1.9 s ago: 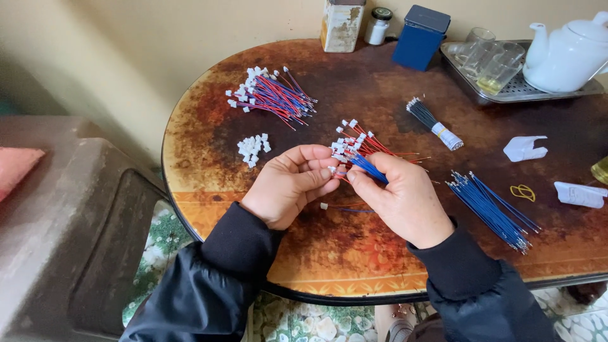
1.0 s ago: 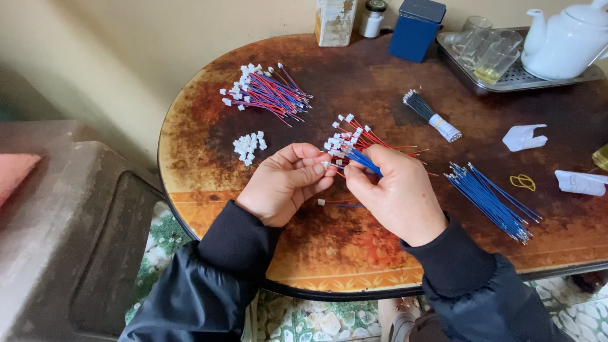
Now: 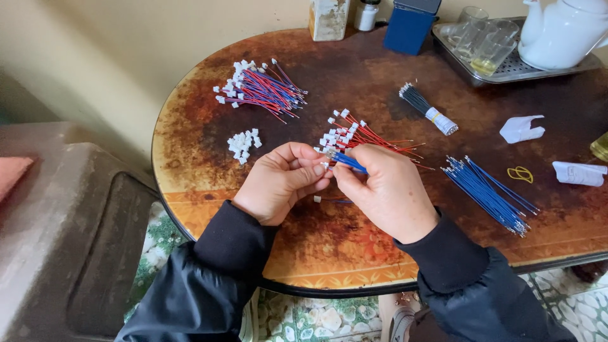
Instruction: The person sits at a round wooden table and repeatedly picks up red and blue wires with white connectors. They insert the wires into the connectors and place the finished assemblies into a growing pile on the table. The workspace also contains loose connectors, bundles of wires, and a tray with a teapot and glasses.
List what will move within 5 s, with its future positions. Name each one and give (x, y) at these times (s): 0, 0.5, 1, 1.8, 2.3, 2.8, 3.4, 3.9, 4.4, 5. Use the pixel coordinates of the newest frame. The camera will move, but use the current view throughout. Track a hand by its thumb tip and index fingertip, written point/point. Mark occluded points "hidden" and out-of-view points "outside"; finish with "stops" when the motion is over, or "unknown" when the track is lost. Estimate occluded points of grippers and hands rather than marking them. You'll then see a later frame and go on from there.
bunch of blue wires: (349, 161) (424, 108) (410, 114) (413, 118) (407, 123) (387, 148) (375, 150) (361, 150) stops
red wire with white connector: (330, 168) (348, 195) stops
red wire with white connector: hidden hidden hidden hidden hidden (360, 145) (336, 155) stops
left hand: (323, 166)/(317, 157) (313, 178)/(320, 170) (332, 161)/(332, 152) (363, 157)/(355, 153) (366, 144)/(360, 140) (346, 147)/(343, 138) (326, 150)/(331, 143) (328, 155)/(329, 143) stops
right hand: (340, 163)/(347, 174) (412, 118)/(397, 127) (406, 123)/(396, 133) (409, 126)/(399, 136) (405, 130)/(396, 139) (370, 148)/(370, 150) (356, 149)/(355, 150) (351, 152)/(359, 145) (347, 154)/(353, 151) (346, 155)/(354, 158)

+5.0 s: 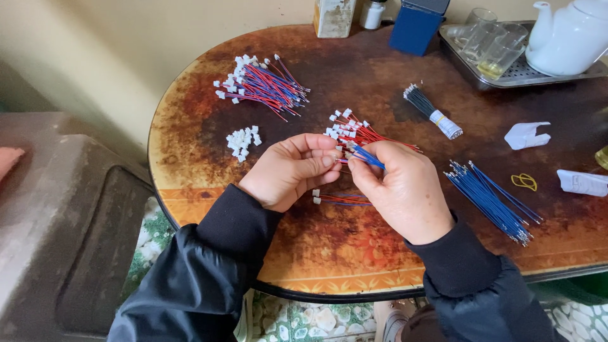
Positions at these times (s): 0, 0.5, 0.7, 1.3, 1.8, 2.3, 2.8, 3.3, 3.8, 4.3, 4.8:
bunch of blue wires: (367, 157) (363, 158) (362, 159) (419, 120) (388, 129) (372, 156) (369, 164) (377, 153) (372, 159) (371, 159) (366, 163)
red wire with white connector: (343, 161) (343, 162) (342, 162) (355, 189) (344, 189) stops
left hand: (334, 159)/(334, 146) (336, 159)/(334, 148) (337, 161)/(335, 150) (315, 183)/(318, 170) (312, 166)/(311, 161) (320, 165)/(320, 155) (341, 162)/(341, 160) (333, 160)/(338, 151) (333, 163)/(338, 146) (339, 165)/(342, 146) (338, 170)/(342, 147)
right hand: (351, 156)/(359, 159) (349, 160)/(356, 165) (348, 161)/(353, 166) (410, 129)/(395, 129) (386, 136)/(381, 145) (363, 155)/(363, 160) (354, 161)/(352, 162) (357, 156)/(364, 156) (357, 163)/(360, 166) (359, 163)/(363, 171) (352, 167)/(352, 167)

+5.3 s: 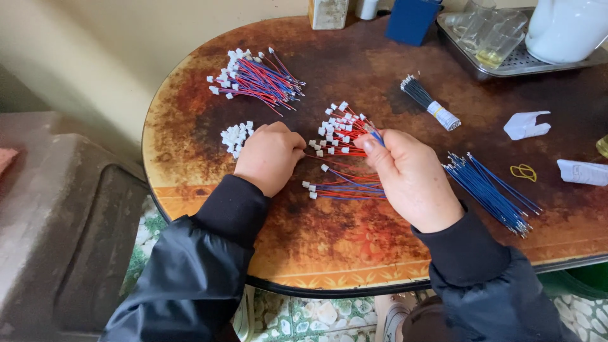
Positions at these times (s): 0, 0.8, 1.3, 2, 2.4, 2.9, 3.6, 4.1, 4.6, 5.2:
bunch of blue wires: (376, 137) (348, 152) (369, 152) (368, 150) (363, 146) (361, 146) (357, 153) (354, 153) (352, 155) (407, 108)
red wire with white connector: (331, 161) (337, 149) (372, 140) (339, 152) (339, 152) (338, 155) (335, 159) (336, 159) (336, 162) (359, 174)
left hand: (302, 150)/(302, 147) (335, 151)/(334, 149) (333, 154)/(334, 157) (332, 146)/(333, 151) (327, 150)/(333, 143) (327, 157)/(331, 141) (328, 158)/(333, 141) (329, 157)/(332, 142) (332, 161)/(335, 146) (317, 168)/(325, 165)
right hand: (361, 140)/(366, 161) (353, 157)/(350, 161) (350, 157)/(349, 151) (345, 155)/(346, 153) (351, 146)/(355, 145) (352, 146)/(354, 143) (345, 155)/(350, 153) (347, 157)/(350, 159) (342, 156)/(345, 162) (412, 116)/(400, 118)

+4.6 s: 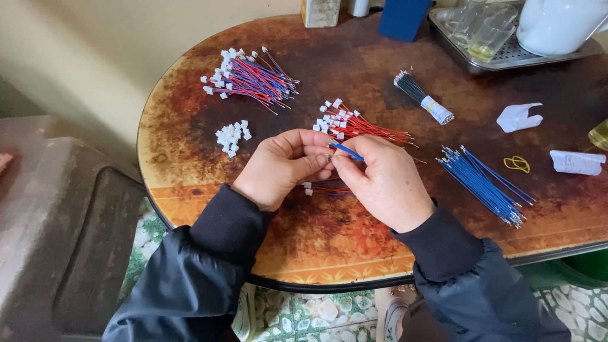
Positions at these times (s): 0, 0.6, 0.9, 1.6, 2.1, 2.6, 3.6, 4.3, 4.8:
bunch of blue wires: (348, 152) (400, 104) (383, 118) (372, 125) (379, 127) (380, 143) (359, 145) (359, 148) (354, 150)
red wire with white connector: (332, 159) (355, 171) (354, 171) (354, 171) hidden hidden hidden hidden hidden
red wire with white connector: hidden hidden hidden hidden hidden (348, 131) (334, 150) (333, 155) (333, 155)
left hand: (328, 158)/(331, 144) (313, 166)/(321, 163) (313, 152)/(313, 141) (335, 147)/(331, 139) (340, 148)/(334, 146) (333, 136)/(341, 138) (318, 147)/(327, 145) (324, 150)/(328, 146) (325, 152)/(329, 147)
right hand: (338, 153)/(341, 158) (406, 111)/(394, 113) (387, 125)/(383, 129) (378, 130)/(375, 136) (384, 131)/(380, 138) (366, 142)/(366, 143) (347, 144)/(352, 143) (344, 149)/(350, 151) (344, 151)/(349, 152)

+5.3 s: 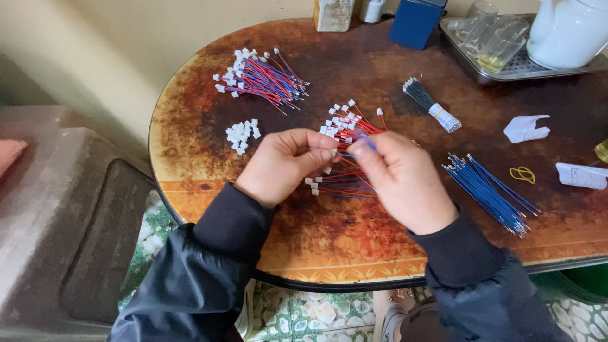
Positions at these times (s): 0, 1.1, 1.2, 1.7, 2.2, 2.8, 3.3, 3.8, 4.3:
bunch of blue wires: (366, 143) (381, 131) (381, 131) (384, 133) (366, 147) (359, 156) (377, 151) (366, 155) (358, 158)
red wire with white connector: (350, 162) (352, 189) (352, 189) hidden hidden hidden hidden hidden hidden
red wire with white connector: hidden hidden hidden (345, 148) (344, 143) (338, 154) (345, 156) (340, 161) (338, 159)
left hand: (333, 153)/(335, 147) (316, 145)/(328, 141) (318, 146)/(327, 142) (322, 149)/(325, 147) (325, 152)/(331, 143) stops
right hand: (359, 145)/(355, 150) (385, 138)/(379, 147) (385, 139)/(379, 146) (389, 139)/(383, 149) (367, 152)/(361, 157) (349, 157)/(347, 159) (358, 151)/(359, 153) (352, 156)/(356, 158) (345, 157)/(349, 161)

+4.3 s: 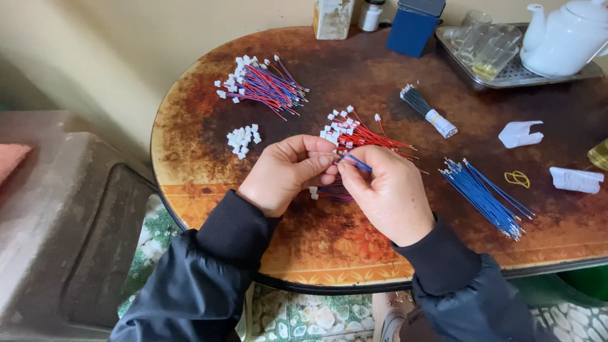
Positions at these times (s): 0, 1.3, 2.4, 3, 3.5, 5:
bunch of blue wires: (357, 162) (359, 152) (370, 161) (376, 156) (371, 158) (381, 144)
red wire with white connector: (337, 163) (351, 185) hidden hidden hidden hidden
red wire with white connector: hidden (340, 160) (340, 162) (343, 162) (341, 166) (362, 181)
right hand: (344, 162)/(348, 165) (364, 155)/(362, 156) (350, 160)/(351, 165) (353, 160)/(355, 163) (352, 164)/(355, 167) (385, 148)/(383, 151)

